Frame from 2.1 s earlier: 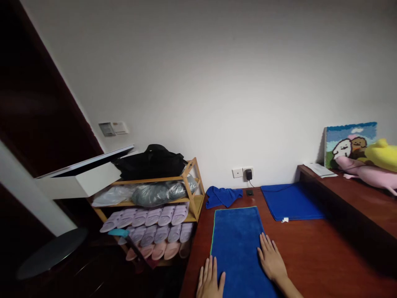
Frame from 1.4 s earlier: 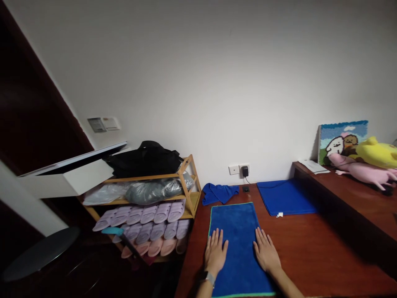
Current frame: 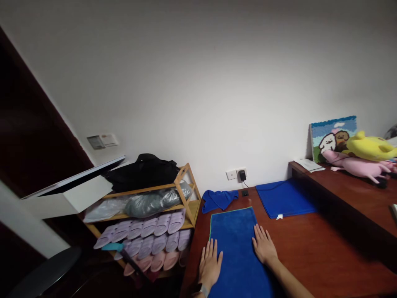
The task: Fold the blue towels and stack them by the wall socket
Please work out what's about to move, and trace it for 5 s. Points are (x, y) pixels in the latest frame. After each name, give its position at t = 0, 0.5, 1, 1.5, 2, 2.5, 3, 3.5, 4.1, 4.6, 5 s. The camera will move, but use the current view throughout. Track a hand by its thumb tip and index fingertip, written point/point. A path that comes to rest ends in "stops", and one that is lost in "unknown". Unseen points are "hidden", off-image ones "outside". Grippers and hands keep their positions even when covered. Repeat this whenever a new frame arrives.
left hand: (220, 253)/(216, 240) (248, 238)/(246, 227) (222, 242)/(219, 232) (222, 243)/(218, 232) (224, 236)/(222, 226) (234, 222)/(232, 214) (208, 245)/(205, 236) (209, 246)/(206, 237) (208, 244)/(205, 236) (251, 247)/(249, 234) (219, 256)/(214, 243)
right hand: (253, 238)/(254, 227) (253, 239)/(254, 227) (254, 239)/(255, 228) (249, 220)/(249, 212) (248, 218)/(249, 211) (248, 218)/(249, 210) (249, 219)/(250, 211) (251, 230)/(252, 219) (255, 246)/(256, 234) stops

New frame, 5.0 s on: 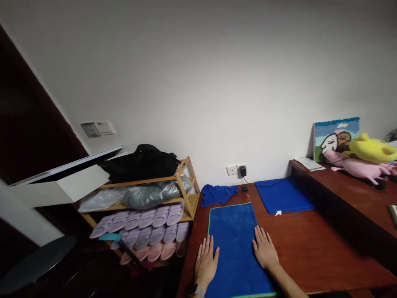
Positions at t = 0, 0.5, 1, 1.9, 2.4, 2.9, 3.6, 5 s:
left hand: (217, 248)/(213, 235) (217, 248)/(212, 236) (250, 251)/(246, 237) (220, 266)/(216, 250) (246, 261)/(243, 243) (219, 267)/(213, 251) (222, 265)/(217, 249) (222, 246)/(217, 234)
right hand: (253, 240)/(254, 228) (257, 256)/(259, 241) (257, 256)/(257, 241) (258, 265)/(259, 249) (257, 264)/(257, 249) (258, 266)/(258, 250) (252, 240)/(253, 229) (250, 231)/(252, 220)

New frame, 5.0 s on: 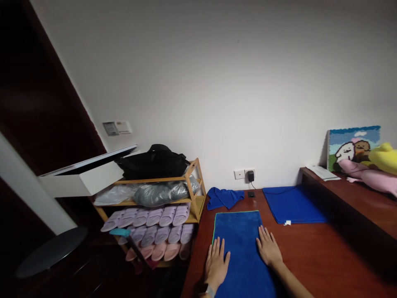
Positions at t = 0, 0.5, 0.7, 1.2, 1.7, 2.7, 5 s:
left hand: (228, 252)/(223, 238) (247, 238)/(243, 227) (230, 239)/(226, 228) (226, 239)/(222, 228) (226, 239)/(222, 228) (214, 235)/(211, 225) unknown
right hand: (257, 238)/(259, 227) (258, 238)/(259, 227) (258, 238)/(259, 227) (256, 231)/(258, 222) (253, 221)/(255, 213) (253, 221)/(255, 213) (256, 220)/(254, 221)

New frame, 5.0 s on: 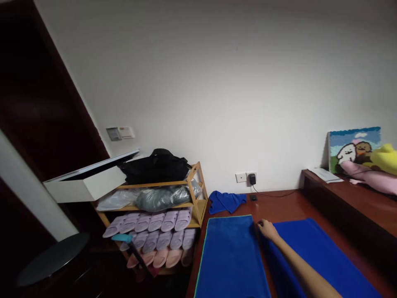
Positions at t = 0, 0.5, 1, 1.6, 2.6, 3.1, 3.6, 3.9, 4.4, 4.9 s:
blue towel with green trim: (232, 257) (229, 244) (245, 240) (333, 265) (328, 253) (323, 252) (312, 261) (317, 260) (318, 255) (305, 234)
right hand: (259, 224)/(257, 225) (247, 215)/(250, 216) (268, 190)/(266, 192) (360, 201)/(349, 196) (377, 258)/(369, 256) (386, 269)/(379, 265) (381, 283)/(373, 279) (348, 281)/(341, 265) (298, 270)/(294, 253) (294, 241)/(292, 229)

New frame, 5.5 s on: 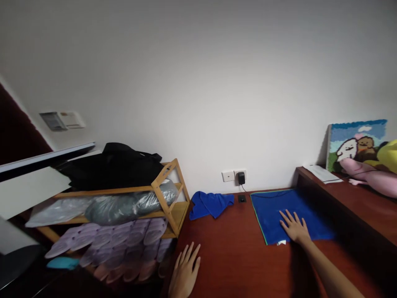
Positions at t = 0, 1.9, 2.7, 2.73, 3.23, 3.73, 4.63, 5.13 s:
plain blue towel: (210, 204) outside outside outside outside outside outside outside
left hand: (197, 260)/(199, 245) outside/(223, 283) outside outside outside outside outside outside
right hand: (281, 222)/(280, 212) outside outside outside outside (323, 295)/(320, 288) outside outside

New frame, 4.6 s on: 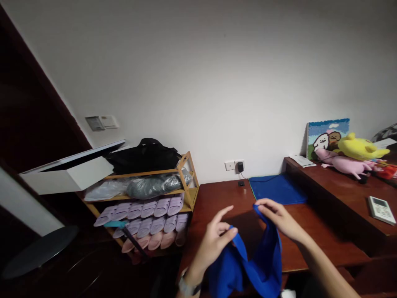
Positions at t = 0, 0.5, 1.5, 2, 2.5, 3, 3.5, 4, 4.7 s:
plain blue towel: (248, 267) (252, 256) (236, 243) (235, 233) (251, 245) (253, 244) (254, 243) stops
left hand: (236, 229)/(233, 210) (245, 219)/(243, 222) (167, 203)/(166, 204) (133, 223)/(133, 220) (185, 206)/(186, 209) (203, 232)/(203, 223) (205, 224)/(204, 218) (208, 223)/(206, 214) (207, 222)/(206, 214)
right hand: (259, 207)/(255, 206) (249, 221)/(245, 216) (313, 215)/(314, 221) unknown

